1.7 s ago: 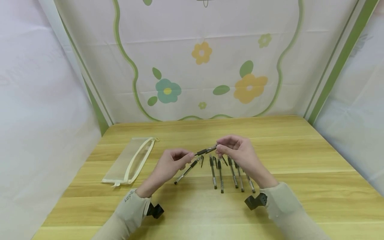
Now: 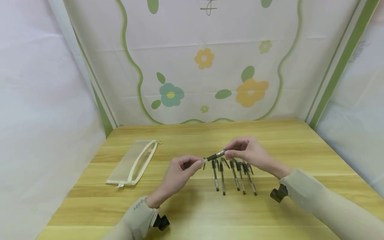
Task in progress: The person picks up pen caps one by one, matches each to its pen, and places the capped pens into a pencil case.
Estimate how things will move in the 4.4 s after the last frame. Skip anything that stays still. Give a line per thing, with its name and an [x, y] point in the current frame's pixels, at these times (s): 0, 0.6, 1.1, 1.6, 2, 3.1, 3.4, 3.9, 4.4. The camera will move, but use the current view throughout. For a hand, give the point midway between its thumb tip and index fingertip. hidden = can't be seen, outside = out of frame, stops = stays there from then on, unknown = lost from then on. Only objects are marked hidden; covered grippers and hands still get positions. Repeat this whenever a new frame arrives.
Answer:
black gel pen: [204, 161] [183, 159] [180, 163] [181, 164] [183, 161] stops
clear pen cap with black clip: [220, 154] [192, 148] [192, 154] stops
left hand: [202, 165] [177, 175] [170, 177] [169, 179] [172, 171] [190, 173] [190, 175] [186, 174] [183, 171]
right hand: [226, 153] [196, 145] [196, 152] [196, 155] [203, 150] [221, 157] [222, 158] [223, 159] [218, 157]

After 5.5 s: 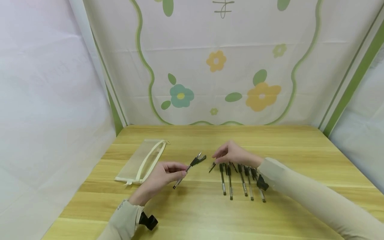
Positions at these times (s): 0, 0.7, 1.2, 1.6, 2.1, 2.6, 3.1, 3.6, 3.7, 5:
black gel pen: [187, 171] [187, 172] [187, 172] [187, 172] [190, 172] [189, 170] [195, 163] [206, 157] [208, 157] [211, 157]
clear pen cap with black clip: [212, 167] [213, 167] [212, 167] [211, 167] [215, 156] [226, 148] [232, 146] [230, 147] [229, 148] [228, 160]
left hand: [186, 173] [187, 174] [186, 174] [186, 174] [188, 175] [186, 171] [192, 166] [202, 163] stops
right hand: [214, 161] [214, 162] [213, 166] [213, 167] [218, 156] [232, 146] [238, 144] [236, 144] [235, 145] [234, 162]

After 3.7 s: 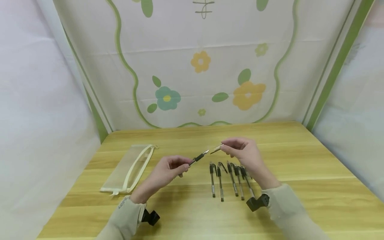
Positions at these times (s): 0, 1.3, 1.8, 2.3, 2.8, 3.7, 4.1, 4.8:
black gel pen: [193, 162] [191, 166] [190, 167] [201, 165] [194, 170] [197, 171] stops
clear pen cap with black clip: [217, 149] [215, 162] [215, 164] [217, 153] [204, 158] [206, 162] stops
left hand: [190, 166] [190, 164] [193, 165] [195, 171] [188, 187] [185, 180] [199, 165] [214, 175]
right hand: [222, 146] [222, 164] [223, 165] [223, 151] [209, 155] [212, 153] [224, 155] [231, 163]

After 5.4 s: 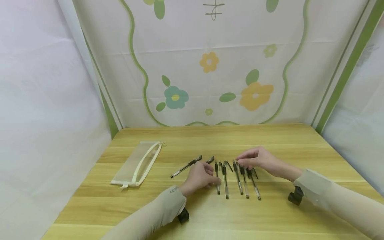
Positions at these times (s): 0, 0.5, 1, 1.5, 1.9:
black gel pen: [217, 178] [213, 176] [212, 173] [205, 163] [199, 158]
left hand: [218, 178] [214, 181] [211, 176] [203, 167] [196, 162]
right hand: [240, 162] [241, 161] [243, 161] [236, 163] [225, 166]

